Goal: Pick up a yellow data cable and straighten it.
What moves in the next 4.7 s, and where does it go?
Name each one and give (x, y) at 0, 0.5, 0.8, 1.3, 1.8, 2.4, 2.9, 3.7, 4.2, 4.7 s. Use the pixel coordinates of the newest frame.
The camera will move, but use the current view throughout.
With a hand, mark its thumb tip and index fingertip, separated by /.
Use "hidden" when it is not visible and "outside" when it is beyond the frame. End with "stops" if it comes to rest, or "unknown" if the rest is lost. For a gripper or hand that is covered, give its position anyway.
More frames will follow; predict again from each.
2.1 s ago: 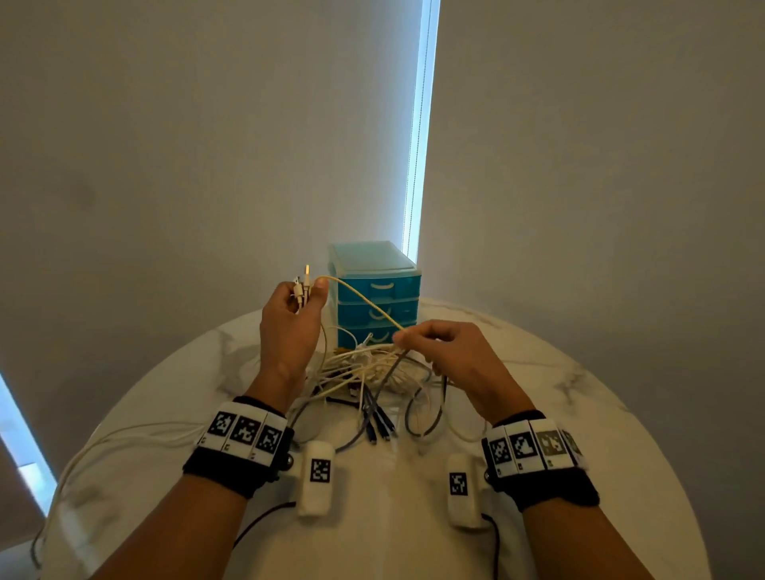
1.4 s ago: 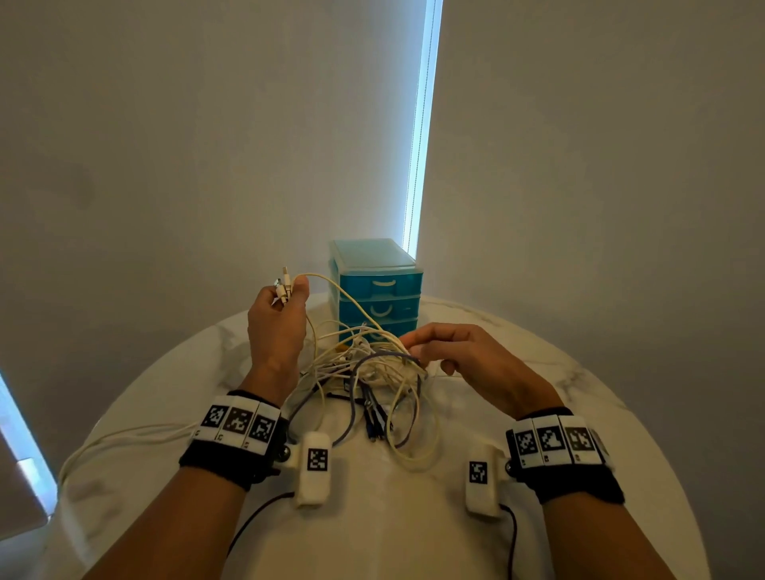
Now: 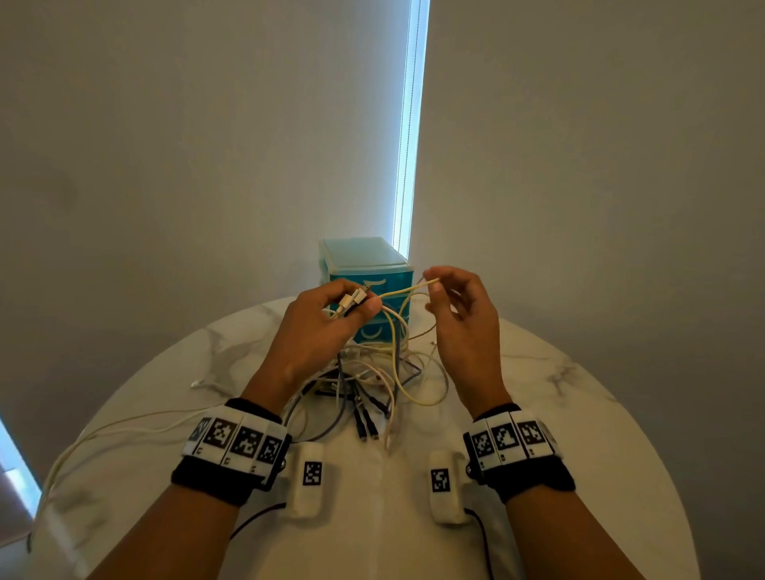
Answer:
bunch of white data cables: (377, 356) (372, 363) (363, 363) (358, 364) (364, 365) (367, 376) (372, 376) (369, 367) (364, 367) (360, 362)
pale yellow data cable: (410, 288) (429, 311) (420, 293) (425, 250) (399, 321) (424, 280) (389, 311) (391, 307) (368, 330) (361, 330)
left hand: (376, 297)/(376, 299) (378, 320)/(374, 330) (355, 301)/(354, 314) (332, 289)/(334, 301) (360, 306)/(358, 310) (371, 322)/(367, 329) (367, 321)/(367, 331) (350, 313)/(346, 329) (332, 312)/(324, 330) (341, 308)/(338, 324)
right hand: (438, 288)/(436, 277) (461, 284)/(467, 260) (476, 284)/(471, 269) (484, 279)/(489, 256) (430, 284)/(435, 255) (468, 284)/(473, 269) (402, 308)/(401, 300) (421, 296)/(422, 295) (389, 340)/(390, 344) (373, 339)/(372, 333)

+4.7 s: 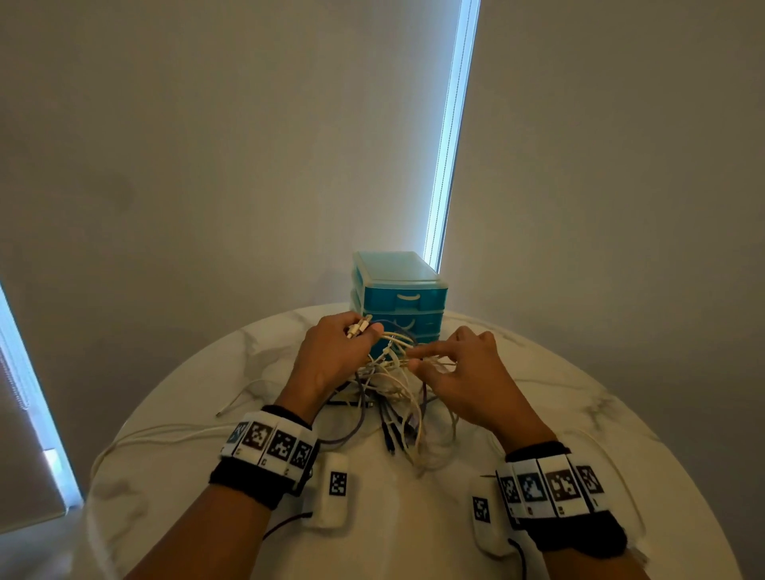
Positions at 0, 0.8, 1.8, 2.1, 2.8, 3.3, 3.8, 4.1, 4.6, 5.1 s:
bunch of white data cables: (394, 377) (402, 378) (389, 384) (389, 381) (389, 373) (408, 385) (400, 377) (399, 378) (382, 397) (359, 371)
off-white data cable: hidden hidden (375, 324) (363, 338) (394, 259) (452, 346) (476, 235) (385, 279) (367, 277) (545, 165)
gray multi-plug data cable: (382, 409) (384, 401) (377, 401) (375, 398) (386, 311) (381, 404) (381, 401) (380, 401) (365, 401) (365, 401)
left hand: (378, 321)/(374, 337) (381, 355)/(364, 354) (364, 357)/(367, 342) (362, 353)/(364, 343) (350, 301)/(345, 304) (390, 370)/(385, 343) (379, 357)/(371, 322) (398, 303)/(405, 316) (306, 236)/(333, 257) (229, 187)/(244, 206)
right hand: (409, 355)/(407, 349) (457, 333)/(439, 323) (373, 335)/(366, 311) (359, 334)/(380, 336) (431, 260)/(418, 299) (454, 336)/(442, 327) (522, 227)/(532, 215) (414, 268)/(424, 268) (344, 351)/(350, 368) (494, 141)/(476, 152)

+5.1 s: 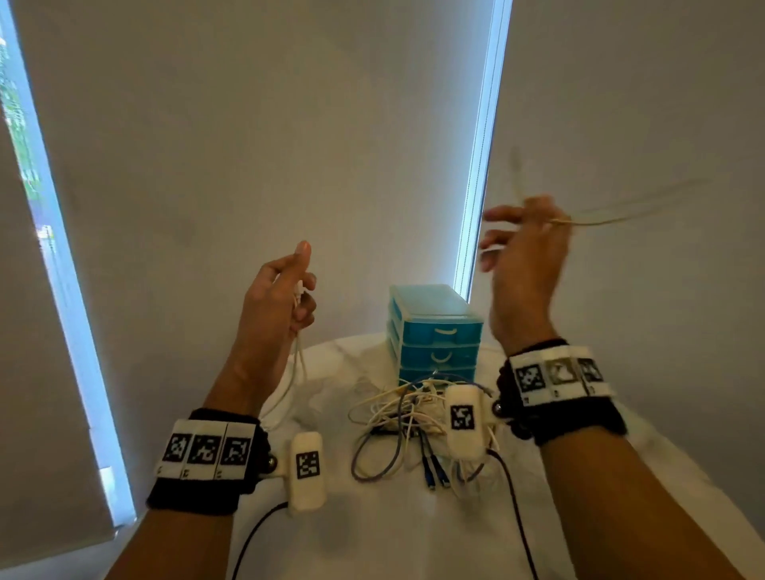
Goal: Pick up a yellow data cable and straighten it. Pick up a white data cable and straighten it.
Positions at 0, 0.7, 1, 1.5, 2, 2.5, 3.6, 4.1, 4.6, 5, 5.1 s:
bunch of white data cables: (409, 407) (428, 416) (441, 421) (437, 418) (444, 421) (435, 421) (387, 422) (412, 420) (434, 414) stops
off-white data cable: (580, 222) (417, 329) (435, 331) (435, 325) (426, 324) (380, 367) (378, 388) (402, 384) (400, 384) (420, 366) (414, 365)
left hand: (300, 245)/(307, 257) (352, 315)/(359, 327) (409, 314)/(396, 286) (378, 319)/(357, 286) (407, 300)/(408, 319) (350, 258)/(384, 254) (315, 303)/(352, 318) (396, 371)/(388, 365) (429, 481)/(419, 477) (409, 354)/(400, 363) (409, 356)/(398, 361)
right hand: (530, 200)/(513, 208) (435, 357)/(445, 365) (468, 328)/(463, 351) (476, 324)/(470, 347) (467, 314)/(475, 300) (407, 357)/(413, 336) (389, 384)/(388, 371) (418, 375)/(419, 375) (439, 368)/(439, 362) (432, 345)/(441, 336) (426, 349)/(432, 337)

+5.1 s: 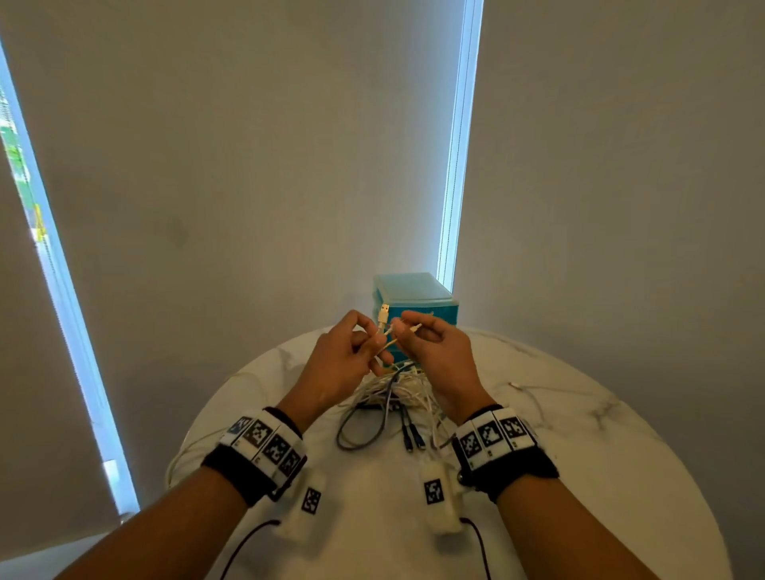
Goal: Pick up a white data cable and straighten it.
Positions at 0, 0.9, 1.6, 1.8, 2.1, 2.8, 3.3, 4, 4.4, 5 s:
bunch of white data cables: (404, 386) (370, 388) (360, 389) (362, 389) (389, 390) (416, 394) (413, 389) (421, 385) (411, 394) (418, 387)
off-white data cable: (390, 342) (329, 263) (306, 332) (319, 332) (367, 329) hidden hidden hidden hidden hidden
gray multi-plug data cable: (387, 404) (387, 404) (387, 404) (387, 404) (387, 404) (402, 407) (416, 328) (426, 304) (401, 325) (418, 296)
left hand: (384, 334)/(375, 339) (269, 299)/(260, 298) (211, 330)/(215, 327) (320, 276)/(342, 304) (365, 285)/(379, 329) (386, 362)/(379, 377) (389, 331)/(380, 355) (388, 322)/(381, 328) (352, 311)/(349, 318) (393, 326)/(378, 306)
right hand: (399, 327)/(406, 317) (398, 223)/(404, 209) (336, 299)/(336, 290) (341, 304)/(341, 294) (383, 320)/(393, 310) (440, 379)/(443, 389) (447, 362)/(446, 372) (470, 350)/(472, 347) (447, 355)/(450, 360) (459, 341)/(453, 343)

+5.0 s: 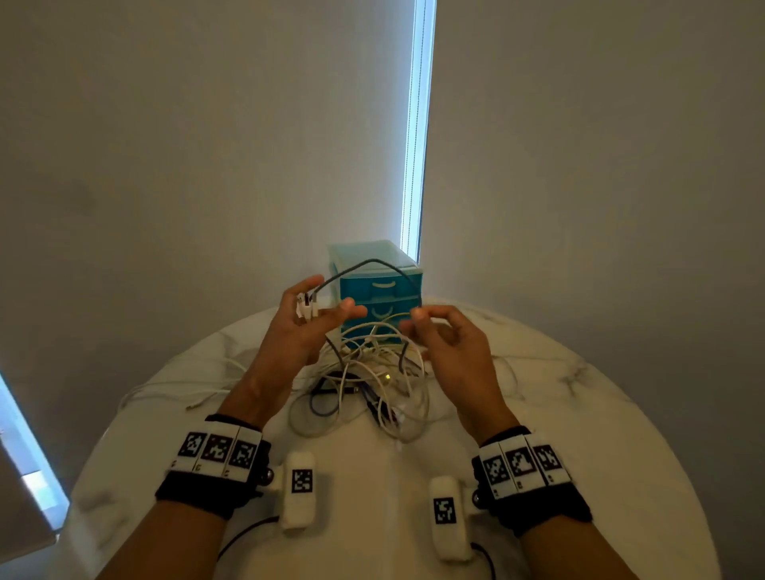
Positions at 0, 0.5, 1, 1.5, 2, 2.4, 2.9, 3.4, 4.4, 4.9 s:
bunch of white data cables: (377, 368) (364, 382) (365, 375) (400, 372) (388, 368) (379, 373) (400, 379) (383, 378) (380, 381) (384, 392)
gray multi-plug data cable: (371, 261) (344, 264) (315, 285) (379, 266) (326, 261) (304, 307) (415, 240) (436, 264) (420, 300) (427, 286)
left hand: (343, 299)/(326, 277) (359, 310)/(326, 279) (314, 277)/(298, 276) (418, 305)/(402, 317) (382, 307)/(378, 314) (367, 292)/(375, 293) (388, 341)/(384, 329) (366, 316)/(359, 315) (358, 311)/(363, 300) (393, 334)/(387, 333)
right hand: (421, 312)/(415, 315) (371, 355)/(375, 335) (387, 372)/(388, 356) (432, 315)/(444, 316) (405, 331)/(414, 324) (399, 345)/(403, 324) (448, 290)/(450, 280) (446, 291)/(441, 288) (454, 306)/(445, 310) (429, 300)/(420, 307)

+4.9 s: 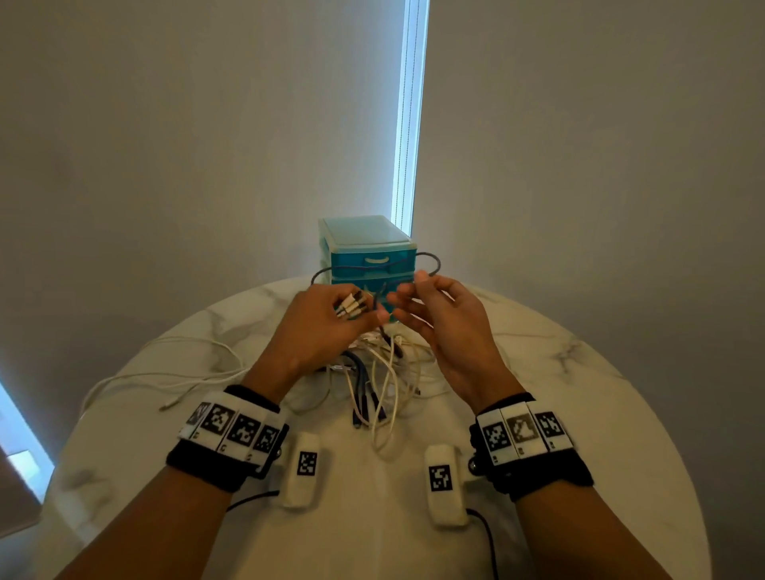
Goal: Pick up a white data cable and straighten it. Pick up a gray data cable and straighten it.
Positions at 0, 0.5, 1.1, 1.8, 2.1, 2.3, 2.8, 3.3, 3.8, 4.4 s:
bunch of white data cables: (377, 368) (363, 358) (361, 356) (364, 364) (352, 378) (339, 365) (367, 344) (364, 344) (371, 350) (337, 341)
gray multi-plug data cable: (424, 255) (332, 245) (314, 315) (276, 294) (367, 393) (372, 395) (313, 305) (257, 317) (298, 345) (248, 242)
left hand: (387, 309)/(380, 308) (337, 257)/(338, 265) (250, 201)/(307, 227) (377, 230)/(394, 259) (414, 306)/(435, 280) (427, 309)/(444, 287) (307, 324)/(264, 325) (246, 287)/(222, 327) (261, 373)/(287, 372) (270, 191)/(265, 214)
right hand: (425, 274)/(414, 281) (384, 330)/(407, 302) (386, 294)/(385, 283) (375, 290)/(396, 279) (349, 315)/(352, 303) (367, 308)/(362, 325) (416, 271)/(421, 316) (443, 290)/(454, 318) (430, 286)/(449, 322) (387, 287)/(329, 314)

